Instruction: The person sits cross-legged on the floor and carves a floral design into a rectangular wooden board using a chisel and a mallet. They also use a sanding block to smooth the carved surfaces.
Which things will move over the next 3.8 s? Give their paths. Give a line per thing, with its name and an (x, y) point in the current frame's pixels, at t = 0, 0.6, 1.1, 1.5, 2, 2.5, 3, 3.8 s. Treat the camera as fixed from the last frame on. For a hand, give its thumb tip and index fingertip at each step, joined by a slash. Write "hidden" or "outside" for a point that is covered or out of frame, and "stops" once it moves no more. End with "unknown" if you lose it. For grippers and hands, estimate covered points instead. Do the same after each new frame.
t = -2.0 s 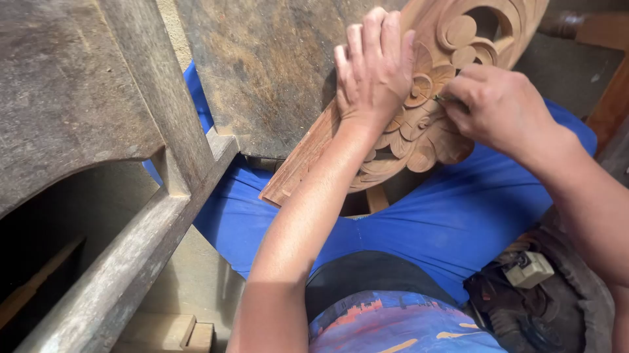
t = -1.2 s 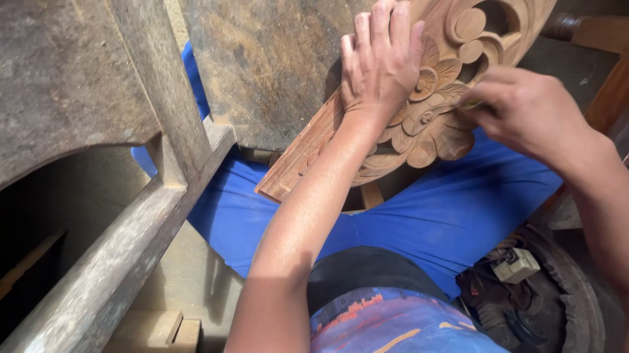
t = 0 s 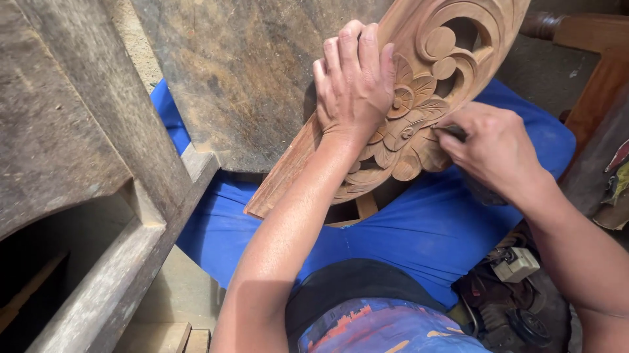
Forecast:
grey sandpaper with yellow backing: (472, 167) (438, 165) (502, 120) (500, 131) (504, 144) (561, 126) (485, 120) (440, 147)
left hand: (389, 47)/(370, 27) (389, 51)/(371, 30) (388, 54)/(370, 41) (387, 52)/(366, 36) (387, 51)/(367, 37) (386, 52)/(363, 40) (381, 48)/(376, 31) (367, 49)/(369, 40)
right hand: (437, 130)/(438, 124) (448, 115)/(454, 120) (440, 133)/(434, 134) (438, 132)/(430, 130) (439, 131)/(432, 138) (493, 114)/(471, 113) (487, 90)/(482, 87) (423, 93)/(449, 110)

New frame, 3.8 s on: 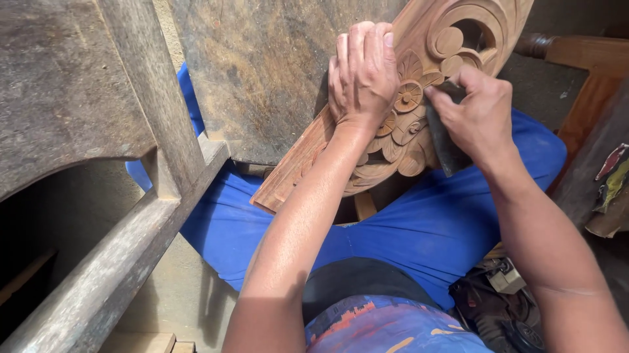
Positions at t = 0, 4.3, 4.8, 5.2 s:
carved wooden panel: (407, 103) (423, 86) stops
left hand: (385, 36)/(386, 30) (359, 12)/(345, 32) stops

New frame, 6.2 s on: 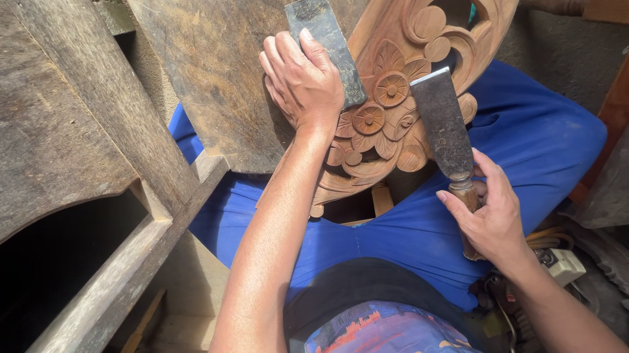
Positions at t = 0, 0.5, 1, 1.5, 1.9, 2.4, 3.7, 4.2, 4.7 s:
grey sharpening stone: (326, 51) (327, 51) (326, 50) (326, 51) (327, 52) (327, 51) (305, 88) (316, 198) (259, 80)
wide chisel with wooden handle: (455, 157) (454, 157) (457, 156) (455, 156) (457, 158) (458, 158) outside outside outside
left hand: (302, 35)/(299, 50) (302, 33)/(298, 49) (301, 32)/(298, 50) (301, 32)/(297, 48) (301, 33)/(296, 48) (301, 32)/(297, 48) (292, 118)/(289, 139) (296, 228)/(296, 236) (250, 124)/(225, 129)
right hand: (442, 194)/(471, 150) (439, 192)/(469, 150) (442, 194)/(472, 149) (440, 194)/(469, 149) (442, 195)/(472, 149) (443, 196)/(475, 149) outside outside outside

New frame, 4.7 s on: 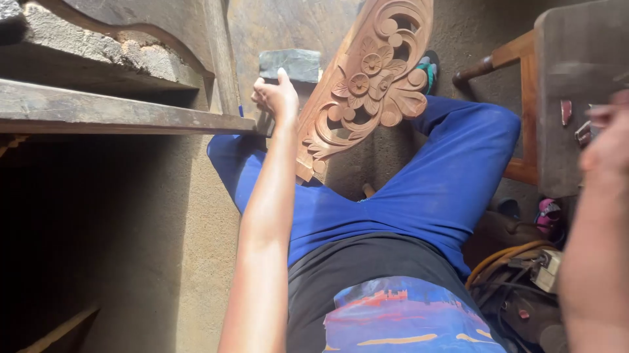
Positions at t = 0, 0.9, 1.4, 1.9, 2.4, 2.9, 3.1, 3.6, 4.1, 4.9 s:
carved wooden panel: (370, 75) (370, 72) (376, 81) (374, 77) (374, 80) (373, 77) (374, 76) (371, 70) (368, 74) (386, 86)
grey sandpaper with yellow backing: (537, 101) (425, 82) (399, 56) (404, 59) (409, 64) (400, 86) (397, 79) (407, 71) (478, 48) (486, 90)
grey sharpening stone: (290, 67) (281, 41) stops
wide chisel with wooden handle: (607, 139) (577, 154) (577, 154) (577, 154) (577, 154) hidden hidden hidden hidden hidden
left hand: (283, 74)/(266, 78) (343, 51)/(347, 54) (347, 23)/(341, 14) (347, 22)/(340, 12) (348, 23)/(341, 11) (351, 25)/(344, 16) (349, 24)/(343, 16) (350, 28)/(343, 14) (358, 127)/(341, 84) (302, 102)/(335, 92)
right hand: (604, 87)/(574, 97) (406, 62)/(413, 61) (374, 36)/(387, 37) (372, 34)/(390, 40) (378, 27)/(396, 34) (378, 49)/(389, 52) (381, 47)/(392, 50) (385, 49)/(393, 46) (452, 14)/(458, 10) (466, 75)/(471, 79)

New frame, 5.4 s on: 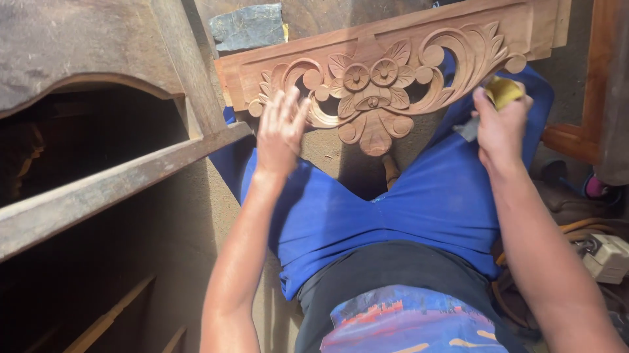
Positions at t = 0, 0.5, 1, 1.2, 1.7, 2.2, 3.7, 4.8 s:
carved wooden panel: (371, 78) (363, 72) (362, 75) (362, 75) (355, 68) (356, 74) (361, 71) (361, 81)
grey sandpaper with yellow backing: (494, 100) (414, 159) (388, 119) (394, 101) (393, 72) (401, 80) (388, 66) (387, 81)
left hand: (304, 122)/(312, 105) (401, 148)/(399, 148) (337, 23)/(334, 16) (338, 20)/(334, 13) (328, 13)/(329, 23) (331, 17)/(328, 24) (330, 13)/(327, 26) (324, 16)/(324, 27)
right hand: (477, 92)/(495, 87) (403, 152)/(407, 147) (382, 85)/(385, 87) (394, 70)/(396, 70) (385, 46)/(386, 45) (378, 49)/(377, 49) (388, 40)/(391, 46) (392, 42)/(397, 48)

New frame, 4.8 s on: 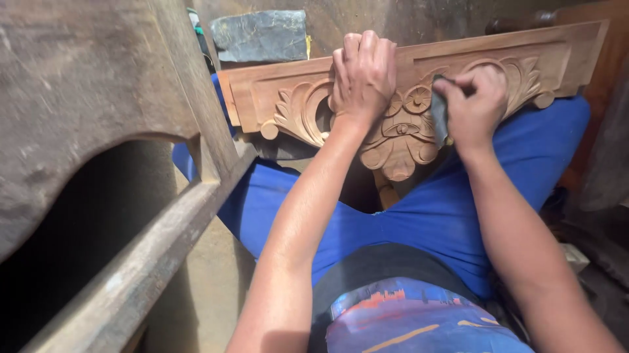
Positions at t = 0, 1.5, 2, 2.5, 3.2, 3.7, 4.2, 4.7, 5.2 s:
carved wooden panel: (403, 106) (404, 106) (404, 106) (407, 114) (406, 100) (410, 100) (416, 108) (424, 123) (424, 123)
grey sandpaper with yellow backing: (439, 113) (440, 180) (434, 239) (515, 120) (470, 90) (462, 101) (484, 168) outside outside
small red and white piece: hidden outside outside outside outside outside outside outside (544, 180)
left hand: (390, 43)/(384, 54) (438, 152)/(442, 138) (432, 212)/(431, 207) (401, 122)/(384, 104) (387, 69)/(379, 44) (371, 79)/(381, 47) (387, 86)/(389, 68) (392, 196)/(394, 183) (504, 261)/(525, 250)
right hand: (448, 70)/(458, 80) (454, 162)/(452, 154) (436, 239)/(433, 236) (509, 120)/(504, 111) (491, 101)/(458, 84) (468, 115)/(453, 90) (494, 163)/(490, 156) outside (556, 194)/(575, 192)

